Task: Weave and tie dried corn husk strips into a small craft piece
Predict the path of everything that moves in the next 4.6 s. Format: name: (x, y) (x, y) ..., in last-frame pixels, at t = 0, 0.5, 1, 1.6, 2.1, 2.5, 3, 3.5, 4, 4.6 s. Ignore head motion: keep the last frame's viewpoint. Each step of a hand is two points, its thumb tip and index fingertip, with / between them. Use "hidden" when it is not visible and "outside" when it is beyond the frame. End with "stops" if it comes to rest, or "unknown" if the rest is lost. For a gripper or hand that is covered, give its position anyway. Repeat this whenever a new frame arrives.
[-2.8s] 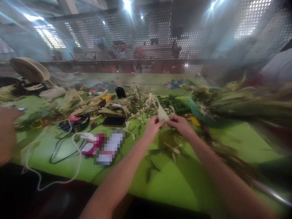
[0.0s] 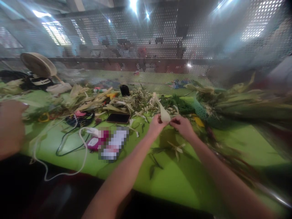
pale dried corn husk: (164, 114) (163, 114) (163, 114) (136, 109) (168, 108) (171, 109) (166, 112) (162, 114) (164, 112) (169, 110)
thin corn husk strip: hidden (171, 119) (172, 117) (199, 92) hidden hidden hidden hidden hidden hidden
left hand: (170, 121)/(164, 116) (166, 121)/(164, 116) (162, 116)/(159, 118) (140, 109)/(138, 110) (168, 118)/(166, 113) (172, 120)/(171, 120) (173, 120)/(173, 121) (164, 118)/(164, 120) (169, 119)/(166, 119) (171, 118)/(169, 119)
right hand: (170, 123)/(170, 123) (174, 121)/(173, 121) (177, 121)/(179, 122) (215, 104)/(215, 103) (174, 117)/(173, 116) (171, 121)/(174, 122) (175, 123)/(170, 120) (174, 124)/(167, 121) (169, 125)/(168, 124) (172, 122)/(174, 122)

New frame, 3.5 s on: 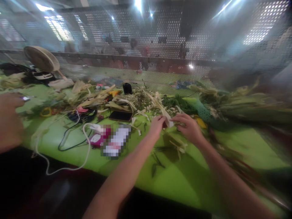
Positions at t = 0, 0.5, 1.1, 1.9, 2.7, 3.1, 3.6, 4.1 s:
pale dried corn husk: (165, 114) (168, 112) (172, 109) (169, 112) (174, 111) (173, 110) (172, 111) (169, 114)
left hand: (167, 117)/(167, 119) (173, 119)/(169, 119) (175, 118)/(172, 119) (174, 122)/(171, 119) (175, 122)/(172, 120) (175, 122)/(172, 120) (175, 122)/(173, 120) (176, 122)/(174, 125)
right hand: (177, 124)/(171, 120) (172, 125)/(171, 123) (175, 122)/(177, 122) (175, 124)/(171, 121) (176, 122)/(176, 122) (175, 121)/(178, 119) stops

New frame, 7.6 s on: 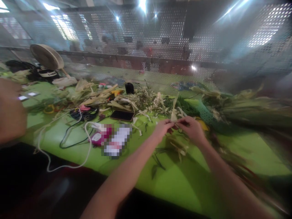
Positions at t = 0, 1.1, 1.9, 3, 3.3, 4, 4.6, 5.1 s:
pale dried corn husk: (174, 114) (177, 114) (177, 115) (178, 117) (180, 118) (175, 117) (175, 117) (178, 119)
right hand: (177, 124)/(177, 124) (178, 123)/(179, 123) (178, 124)/(179, 124) (178, 122)/(182, 119) (176, 122)/(179, 125) (176, 124)/(177, 120) (176, 123)/(177, 123) (177, 122)/(180, 123)

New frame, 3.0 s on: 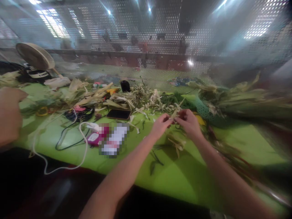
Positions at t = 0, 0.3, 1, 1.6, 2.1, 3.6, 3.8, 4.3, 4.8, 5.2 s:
pale dried corn husk: (175, 113) (176, 114) (171, 113) (172, 113) (175, 115) (171, 113) (172, 112) (176, 115) (173, 118) (174, 120)
yellow-handled scissors: hidden hidden hidden hidden hidden (235, 162) (221, 152) (192, 138) (189, 136) (192, 136)
left hand: (174, 119)/(172, 121) (173, 117)/(171, 120) (171, 119)/(169, 120) (172, 118)/(169, 119) (174, 118)/(171, 118) (170, 114)/(168, 116) (171, 114)/(169, 115) (175, 117)/(172, 118) stops
right hand: (175, 118)/(178, 115) (173, 118)/(176, 121) (173, 120)/(174, 116) (173, 119)/(174, 119) (173, 118)/(177, 119) (231, 165)/(226, 151) (216, 155)/(215, 144) (185, 142)/(185, 133) (181, 139)/(181, 133) (183, 140)/(185, 134)

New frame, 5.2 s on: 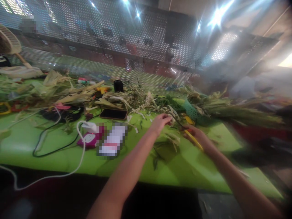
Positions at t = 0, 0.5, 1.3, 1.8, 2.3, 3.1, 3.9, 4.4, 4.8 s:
pale dried corn husk: (172, 119) (175, 120) (176, 121) (170, 116) (170, 116) (171, 118) (170, 116) (175, 120) (177, 122)
yellow-handled scissors: (187, 132) (185, 119) (184, 119) (185, 130) (184, 129) (183, 130) hidden hidden hidden
left hand: (174, 117)/(171, 119) (177, 117)/(173, 119) (176, 122)/(174, 122) (171, 116)/(169, 117) (169, 117)/(170, 117) (171, 117)/(170, 118) (171, 116)/(169, 117) (176, 120)/(173, 119) (178, 123)/(177, 122)
right hand: (181, 135)/(181, 131) (178, 122)/(183, 115) (179, 124)/(182, 116) (179, 132)/(178, 126) stops

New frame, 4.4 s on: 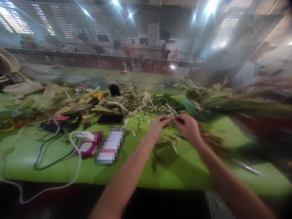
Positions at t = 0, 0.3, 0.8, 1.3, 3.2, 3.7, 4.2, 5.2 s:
pale dried corn husk: (172, 120) (174, 122) (173, 120) (170, 118) (169, 118) (174, 120) (174, 125) (178, 125)
yellow-handled scissors: hidden hidden (198, 144) (199, 140) (192, 134) (199, 146) hidden hidden
left hand: (172, 119)/(170, 119) (175, 122)/(174, 121) (174, 121)/(171, 121) (170, 118)/(169, 119) (170, 117)/(169, 118) (177, 124)/(175, 117) (175, 126)/(174, 118) (173, 137)/(173, 133)
right hand: (173, 120)/(173, 120) (176, 123)/(176, 124) (190, 128)/(185, 125) (203, 143)/(198, 133) (190, 138)/(189, 132) (190, 128)/(185, 122) (176, 128)/(175, 127) (185, 127)/(182, 127)

